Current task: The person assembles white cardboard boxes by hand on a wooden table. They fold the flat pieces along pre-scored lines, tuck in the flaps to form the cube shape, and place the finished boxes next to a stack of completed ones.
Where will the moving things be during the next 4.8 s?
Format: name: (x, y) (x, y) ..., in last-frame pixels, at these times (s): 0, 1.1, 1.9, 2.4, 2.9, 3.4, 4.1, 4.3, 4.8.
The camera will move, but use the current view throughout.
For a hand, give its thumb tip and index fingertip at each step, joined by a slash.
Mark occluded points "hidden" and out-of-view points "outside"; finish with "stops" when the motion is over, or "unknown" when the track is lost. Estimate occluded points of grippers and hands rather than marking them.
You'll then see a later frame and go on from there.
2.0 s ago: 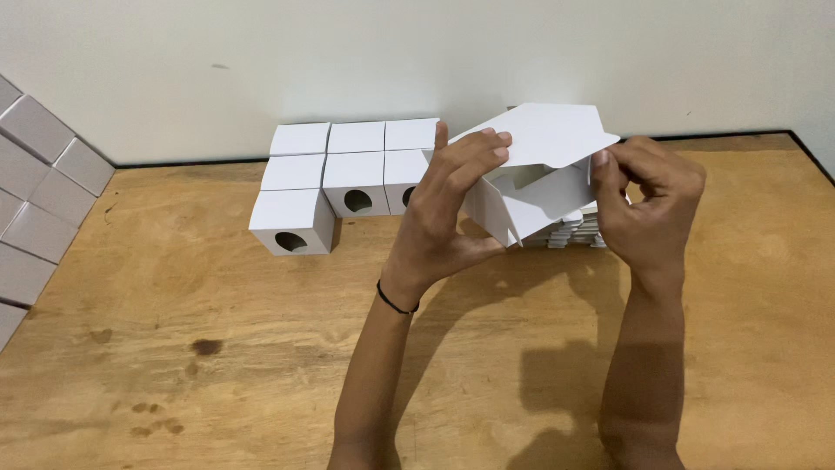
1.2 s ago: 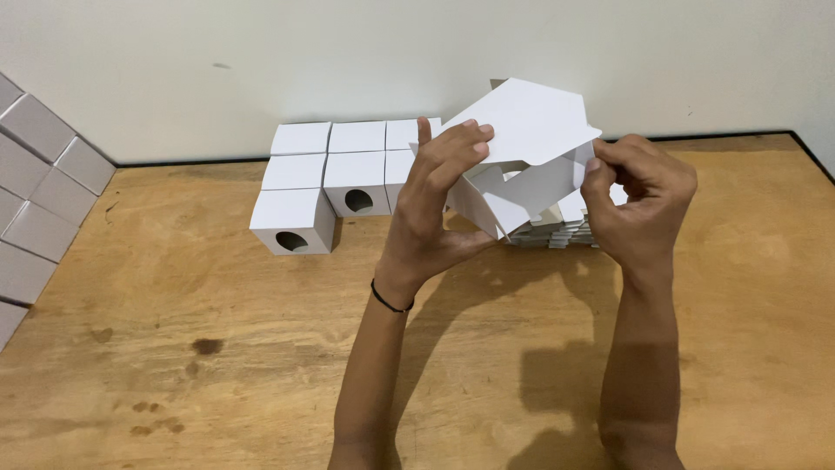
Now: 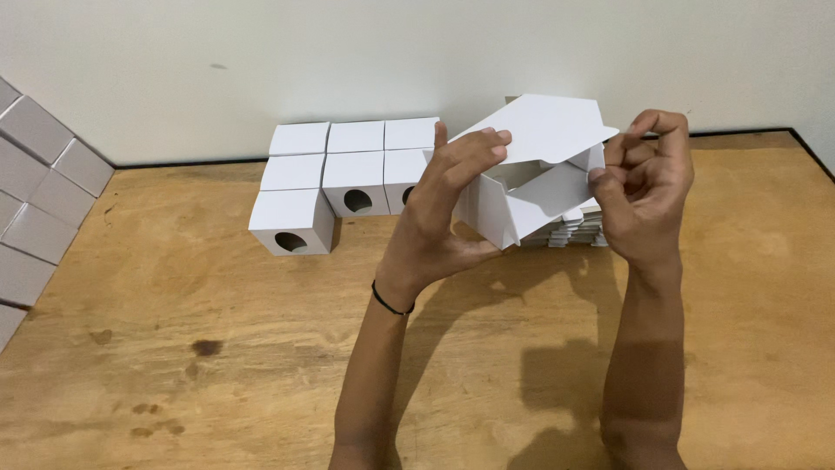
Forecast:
white cardboard box with round window: (530, 167) (559, 204) (538, 195) (546, 195) (551, 193) (566, 180) (561, 178) (556, 179) (564, 180)
left hand: (526, 227)/(501, 156) (541, 262)/(546, 179) (507, 177)/(504, 127) (506, 175)/(505, 140) (495, 170)/(511, 168) (506, 168)/(521, 145) (488, 183)/(496, 190) (486, 185)/(493, 192) (497, 173)/(500, 179)
right hand: (602, 170)/(631, 140) (608, 142)/(619, 169) (564, 173)/(578, 190) (569, 167)/(586, 185) (578, 165)/(593, 182) (615, 150)/(626, 176) (613, 147)/(624, 174) (597, 151)/(610, 174) (615, 153)/(629, 176)

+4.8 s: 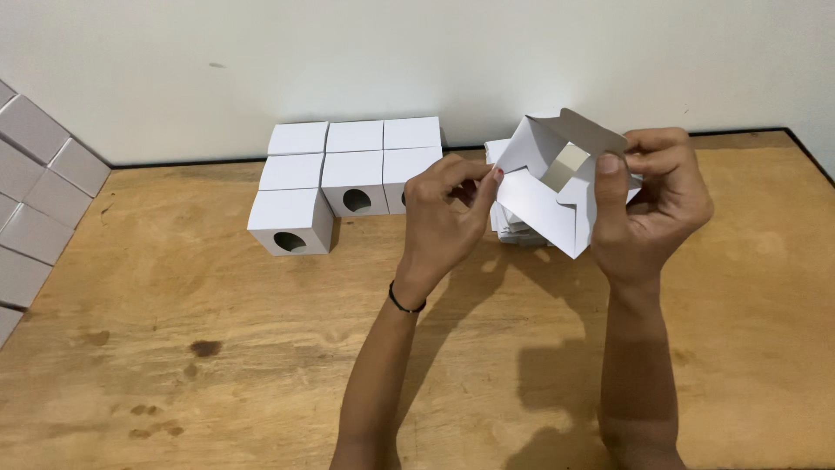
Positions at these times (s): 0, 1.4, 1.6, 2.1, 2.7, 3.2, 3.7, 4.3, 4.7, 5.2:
white cardboard box with round window: (562, 180) (523, 207) (526, 210) (547, 218) (545, 181) (548, 180) (542, 169) (527, 179) stops
left hand: (496, 173)/(499, 179) (478, 153)/(482, 143) (481, 158)/(484, 148) (521, 293)/(523, 162) (548, 256)/(511, 149) (551, 257)/(505, 154) (545, 245)/(496, 150) (525, 259)/(476, 132) (529, 262)/(482, 130) (521, 264)/(476, 127)
right hand: (613, 153)/(627, 176) (546, 185)/(565, 199) (557, 187)/(577, 200) (623, 175)/(637, 182) (573, 169)/(593, 132) (634, 141)/(603, 97) (628, 142)/(598, 104) (529, 246)/(523, 190) (543, 239)/(539, 185) (535, 243)/(544, 172)

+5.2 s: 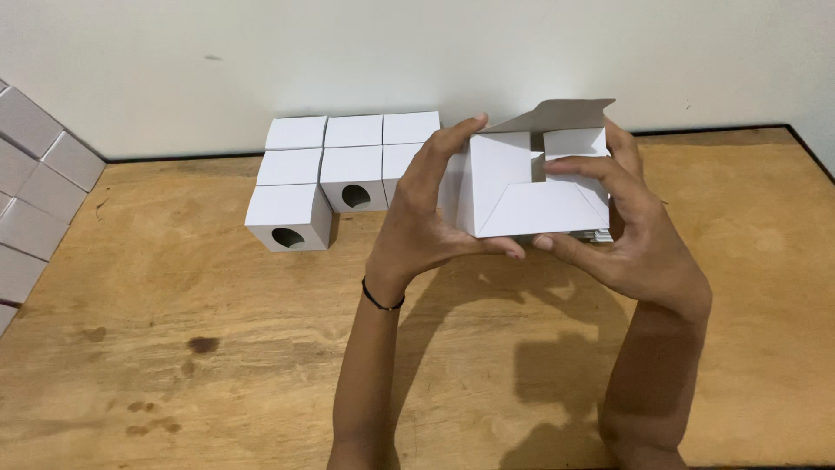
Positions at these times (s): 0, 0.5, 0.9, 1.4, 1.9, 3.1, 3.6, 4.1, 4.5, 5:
white cardboard box with round window: (535, 176) (527, 183) (538, 127) (468, 139) (502, 151) (528, 129) (532, 129) (500, 121) (478, 112) (472, 110)
left hand: (524, 262)/(480, 123) (498, 209)/(463, 98) (488, 155)/(499, 160) (453, 149)/(458, 141) (487, 169)/(499, 155) (538, 180)/(530, 182) (538, 190)/(529, 146) (517, 180)/(510, 160) (500, 171)/(500, 162) (488, 161)/(487, 146)
right hand: (539, 242)/(548, 170) (540, 241)/(606, 100) (511, 177)/(606, 110) (516, 193)/(505, 199) (517, 195)/(562, 124) (576, 166)/(555, 131) (602, 164)/(603, 115) (565, 168)/(582, 102) (553, 174)/(559, 95) (545, 166)/(537, 113)

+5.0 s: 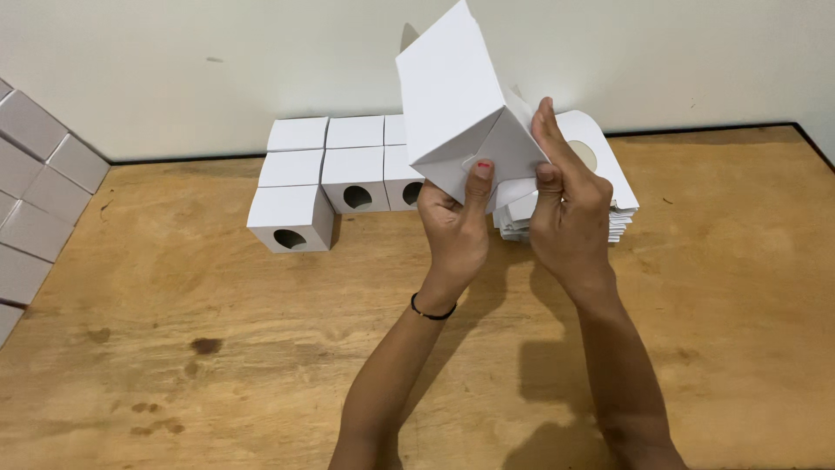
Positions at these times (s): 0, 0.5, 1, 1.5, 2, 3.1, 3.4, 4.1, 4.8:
white cardboard box with round window: (470, 111) (465, 110) (484, 123) (496, 145) (495, 152) (509, 149) (508, 144) (507, 144) (519, 161)
left hand: (487, 163)/(485, 147) (471, 178)/(471, 168) (492, 164)/(492, 149) (477, 160)/(494, 141) (488, 176)/(501, 185) (499, 163)/(493, 194) (500, 160)/(502, 177) (491, 155)/(501, 174) (498, 164)/(515, 152)
right hand: (544, 167)/(535, 114) (545, 176)/(531, 115) (544, 172)/(595, 95) (500, 190)/(511, 143) (500, 206)/(528, 167) (534, 184)/(562, 170) (534, 178)/(551, 166) (516, 186)/(522, 167) (531, 186)/(553, 117)

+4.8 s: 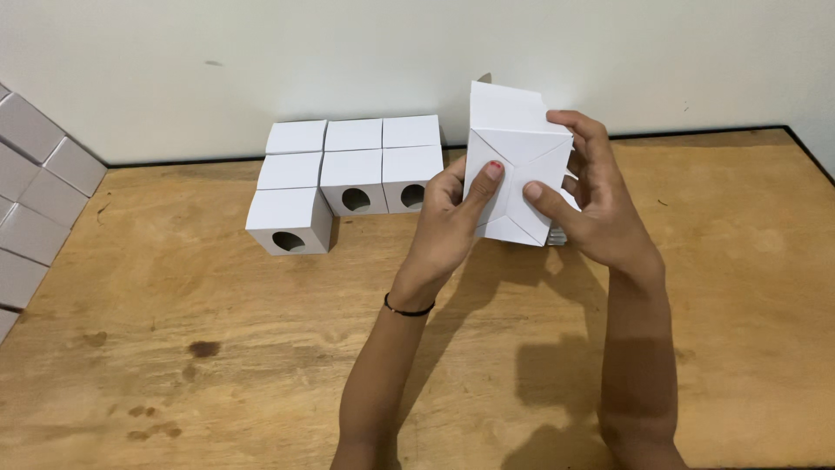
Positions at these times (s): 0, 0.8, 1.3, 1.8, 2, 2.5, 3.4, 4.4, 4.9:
white cardboard box with round window: (517, 163) (524, 153) (542, 140) (503, 174) (484, 193) (498, 206) (500, 206) (505, 188) (509, 194)
left hand: (496, 166)/(513, 154) (530, 183)/(508, 150) (532, 193)/(491, 130) (461, 173)/(427, 113) (449, 174)/(430, 110) (483, 223)/(417, 96) (497, 214)/(409, 94) (511, 227)/(433, 104) (509, 227)/(441, 109)
right hand: (529, 187)/(551, 119) (552, 171)/(558, 124) (562, 177)/(572, 124) (525, 254)/(534, 222) (519, 258)/(504, 239) (547, 208)/(548, 156) (526, 203)/(528, 216) (515, 204)/(517, 205) (520, 206)/(531, 221)

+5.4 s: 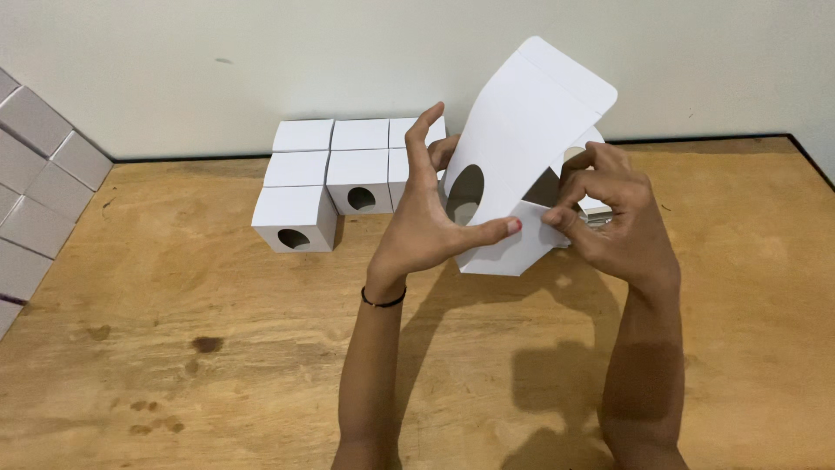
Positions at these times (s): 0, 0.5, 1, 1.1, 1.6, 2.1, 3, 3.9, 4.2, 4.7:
white cardboard box with round window: (513, 189) (497, 190) (509, 201) (515, 201) (526, 205) (519, 224) (507, 246) (513, 235) (509, 233) (506, 225)
left hand: (517, 227)/(440, 106) (487, 208)/(429, 108) (499, 222)/(446, 111) (512, 233)/(455, 113) (530, 244)/(477, 113) (490, 243)/(492, 133) (493, 256)/(526, 175) (500, 218)/(528, 178) (494, 225)/(516, 170) (483, 221)/(511, 163)
right hand: (538, 209)/(563, 222) (547, 202)/(559, 216) (539, 216)/(551, 217) (538, 210)/(546, 216) (538, 216)/(537, 226) (600, 151)/(609, 138) (534, 212)/(545, 187) (564, 183)/(565, 179) (559, 190)/(561, 187) (560, 183)/(557, 171)

